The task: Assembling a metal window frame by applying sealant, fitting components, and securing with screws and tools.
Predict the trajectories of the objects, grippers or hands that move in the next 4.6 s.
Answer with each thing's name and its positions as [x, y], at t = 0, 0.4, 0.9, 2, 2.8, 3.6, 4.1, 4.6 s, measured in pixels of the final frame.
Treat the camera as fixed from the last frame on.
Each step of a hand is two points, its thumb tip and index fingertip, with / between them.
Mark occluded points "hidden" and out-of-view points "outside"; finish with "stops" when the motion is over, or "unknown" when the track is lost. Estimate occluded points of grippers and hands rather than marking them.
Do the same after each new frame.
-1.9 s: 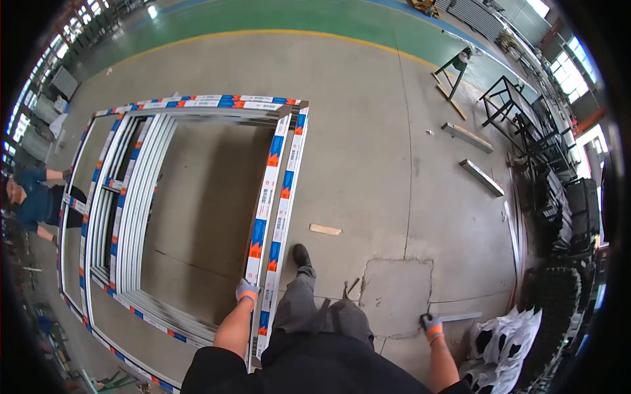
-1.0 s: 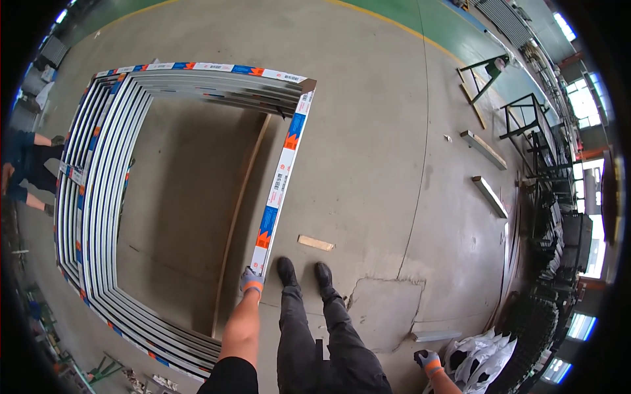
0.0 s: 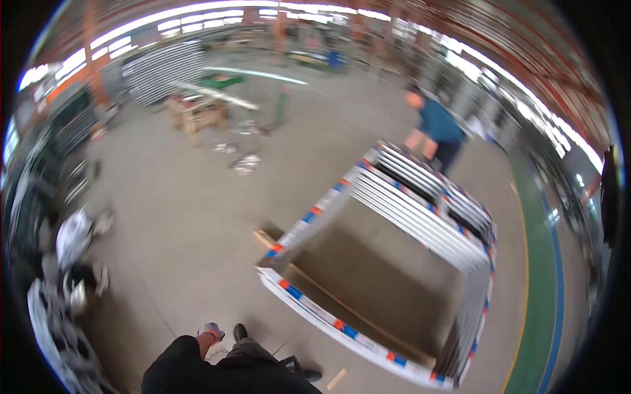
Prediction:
left hand: [220, 334]/[215, 335] [175, 327]/[171, 330] [149, 253]/[148, 257] [116, 163]/[117, 166] [114, 172]/[114, 174] [113, 141]/[113, 143] [111, 119]/[111, 122] [114, 121]/[115, 123]
right hand: outside [322, 331]/[318, 335] [267, 279]/[266, 285] [182, 178]/[184, 180] [157, 138]/[160, 141] [153, 113]/[154, 114] [143, 117]/[144, 118] [148, 102]/[147, 103]

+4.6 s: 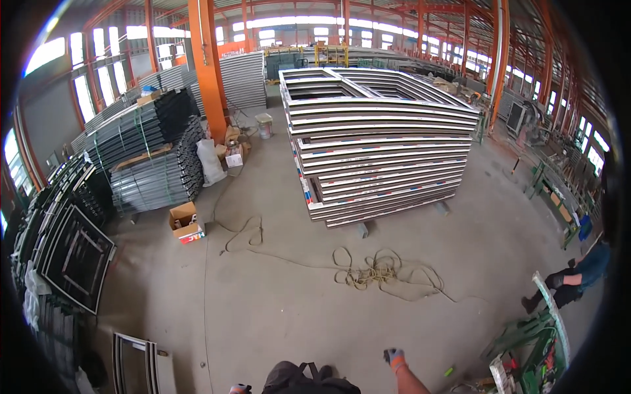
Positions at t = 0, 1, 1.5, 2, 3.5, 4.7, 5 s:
large white window frame with printed tape: [373, 88] [373, 88] [335, 80] [334, 78] [430, 151] [435, 161] [433, 158]
left hand: [248, 378]/[250, 384] [295, 126]/[289, 112] [297, 109]/[299, 104] [299, 113]/[298, 108] [320, 149]/[328, 140] [332, 169]/[339, 168] [339, 170]/[345, 169]
right hand: [386, 350]/[384, 353] [370, 282]/[366, 283] [354, 280]/[351, 281] [326, 234]/[325, 234] [361, 314]/[379, 299] [354, 227]/[357, 231] [320, 214]/[325, 218]

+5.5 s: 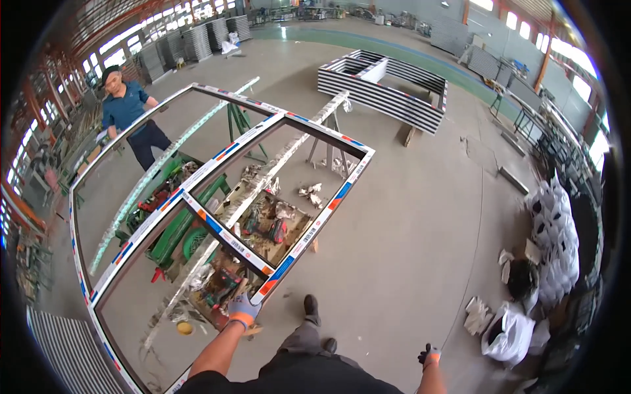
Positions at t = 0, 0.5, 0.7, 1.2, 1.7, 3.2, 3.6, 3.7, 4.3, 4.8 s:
large white window frame with printed tape: [202, 202] [209, 207] [212, 209] [267, 169] hidden hidden hidden hidden hidden hidden
left hand: [261, 298]/[251, 296] [289, 287]/[280, 282] [289, 287]/[281, 282] [286, 267]/[279, 259] [343, 231]/[346, 227] [470, 338]/[468, 337] [472, 344]/[469, 341] [490, 353]/[487, 353] [472, 350]/[474, 346] [452, 377]/[453, 370]
right hand: [428, 343]/[427, 346] [388, 363]/[388, 365] [387, 359]/[388, 360] [393, 348]/[390, 358] [347, 377]/[338, 379] outside outside outside outside outside

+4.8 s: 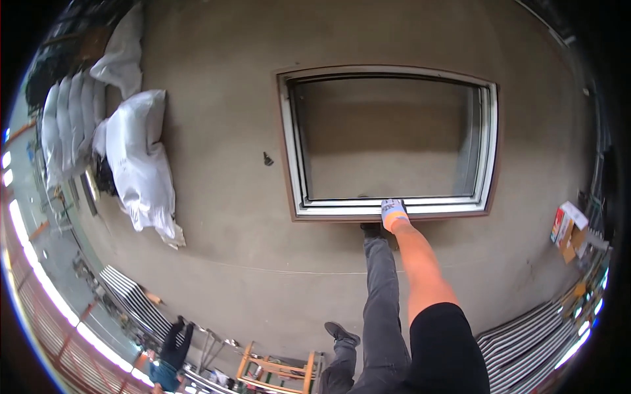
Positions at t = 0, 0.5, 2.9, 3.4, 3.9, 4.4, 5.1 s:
small brown window sash: [387, 142] [365, 210] outside outside outside stops
left hand: [270, 375]/[262, 371] outside outside outside outside outside outside
right hand: [386, 214]/[386, 203] [393, 279]/[392, 256] outside outside outside outside outside

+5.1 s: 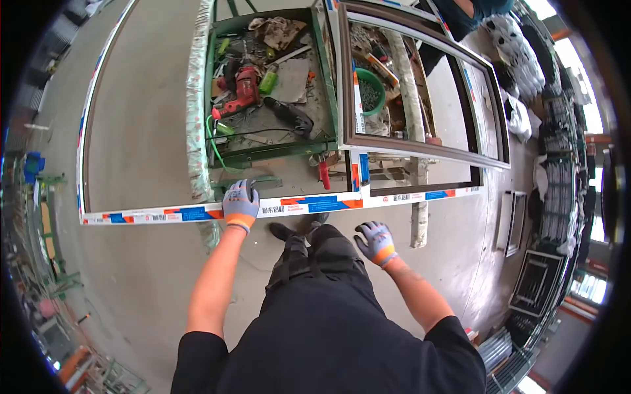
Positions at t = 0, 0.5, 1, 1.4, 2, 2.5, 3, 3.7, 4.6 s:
caulking gun with red handle: [323, 172] [318, 170] [313, 178] [339, 217] [415, 311] [497, 304] [513, 265] [532, 230] [542, 202]
left hand: [253, 190]/[245, 180] [239, 199]/[236, 190] [244, 197]/[243, 189] [246, 185]/[239, 179] [242, 185]/[241, 178] [461, 262]/[460, 255] [505, 241]/[497, 237] [517, 210]/[513, 213] [517, 185]/[516, 190]
right hand: [357, 239]/[359, 230] [309, 185]/[321, 177] [314, 192]/[322, 192] [343, 225]/[345, 223] [398, 316]/[397, 317] [460, 340]/[455, 341] [474, 317]/[473, 306] [501, 281]/[498, 275] [531, 246]/[527, 241]

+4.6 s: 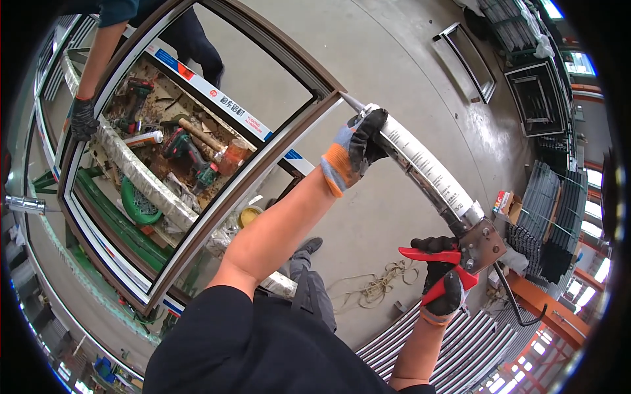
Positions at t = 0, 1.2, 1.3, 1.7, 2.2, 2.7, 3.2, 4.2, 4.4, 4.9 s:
caulking gun with red handle: [434, 187] [432, 192] [429, 195] [409, 217] [377, 250] [348, 280] [321, 305] [228, 359] [220, 362] [199, 373]
left hand: [377, 111]/[386, 116] [364, 115]/[373, 120] [360, 118]/[370, 123] [341, 137]/[351, 140] [309, 166]/[325, 167] [280, 190]/[299, 188] [254, 212]/[275, 210] [190, 287]/[203, 284] [185, 292]/[198, 290] [167, 314]/[178, 310]
right hand: [451, 276]/[453, 238] [452, 290]/[451, 256] [450, 294]/[447, 259] [426, 321]/[430, 283] [387, 351]/[395, 318] [359, 367]/[362, 339] [332, 380]/[326, 359] outside outside outside

